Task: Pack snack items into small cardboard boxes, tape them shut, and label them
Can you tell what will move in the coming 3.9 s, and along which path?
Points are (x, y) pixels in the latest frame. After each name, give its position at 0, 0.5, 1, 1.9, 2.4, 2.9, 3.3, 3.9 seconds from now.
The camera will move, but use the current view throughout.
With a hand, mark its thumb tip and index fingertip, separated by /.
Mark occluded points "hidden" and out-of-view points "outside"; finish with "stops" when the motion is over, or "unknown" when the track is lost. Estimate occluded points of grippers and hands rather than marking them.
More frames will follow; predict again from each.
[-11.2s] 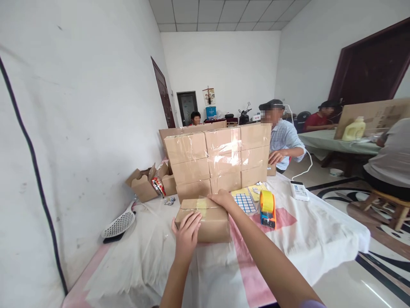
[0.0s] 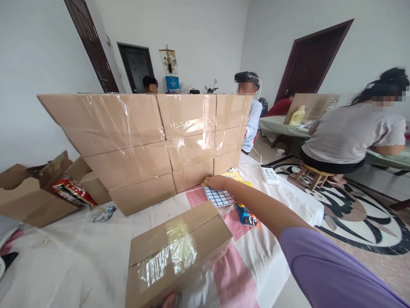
small blue and white label sticker: hidden hidden (217, 173) (245, 294) (252, 304) outside outside (231, 227)
right hand: (211, 184)/(207, 186) (212, 181)/(209, 180) (219, 171)/(216, 176) (263, 296)/(260, 305) (270, 301)/outside outside outside (236, 232)/(229, 224)

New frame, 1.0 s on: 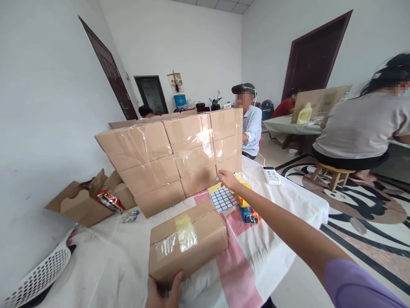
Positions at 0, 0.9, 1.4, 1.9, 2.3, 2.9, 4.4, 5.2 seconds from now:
small blue and white label sticker: (218, 178) (233, 266) (237, 273) (230, 298) (216, 299) (226, 220) (221, 239) (219, 240)
left hand: (174, 267)/(160, 271) (225, 267)/(227, 275) (234, 278)/(232, 274) outside/(231, 302) (202, 301)/outside (130, 258)/(132, 254) (161, 220)/(158, 229) (160, 220)/(159, 228)
right hand: (219, 176)/(217, 180) (241, 262)/(240, 270) (247, 266)/(245, 278) (243, 306)/(238, 287) outside (228, 222)/(225, 218) (227, 234)/(225, 225) (224, 243)/(228, 216)

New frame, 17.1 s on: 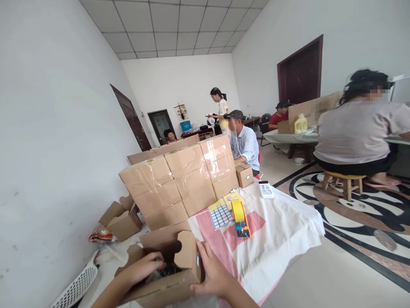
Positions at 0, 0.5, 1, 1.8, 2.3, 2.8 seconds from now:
open cardboard box with notched flaps: (163, 269) (163, 273) (159, 280) (149, 285) (155, 273) (170, 260)
green and white snack pack with cap: hidden (168, 270) (173, 261) (169, 278) (176, 266) (176, 266)
right hand: (191, 298)/(195, 239) (192, 298)/(196, 238) (193, 299)/(193, 241) (191, 305)/(190, 248) (188, 293)/(194, 238) (203, 284)/(203, 238)

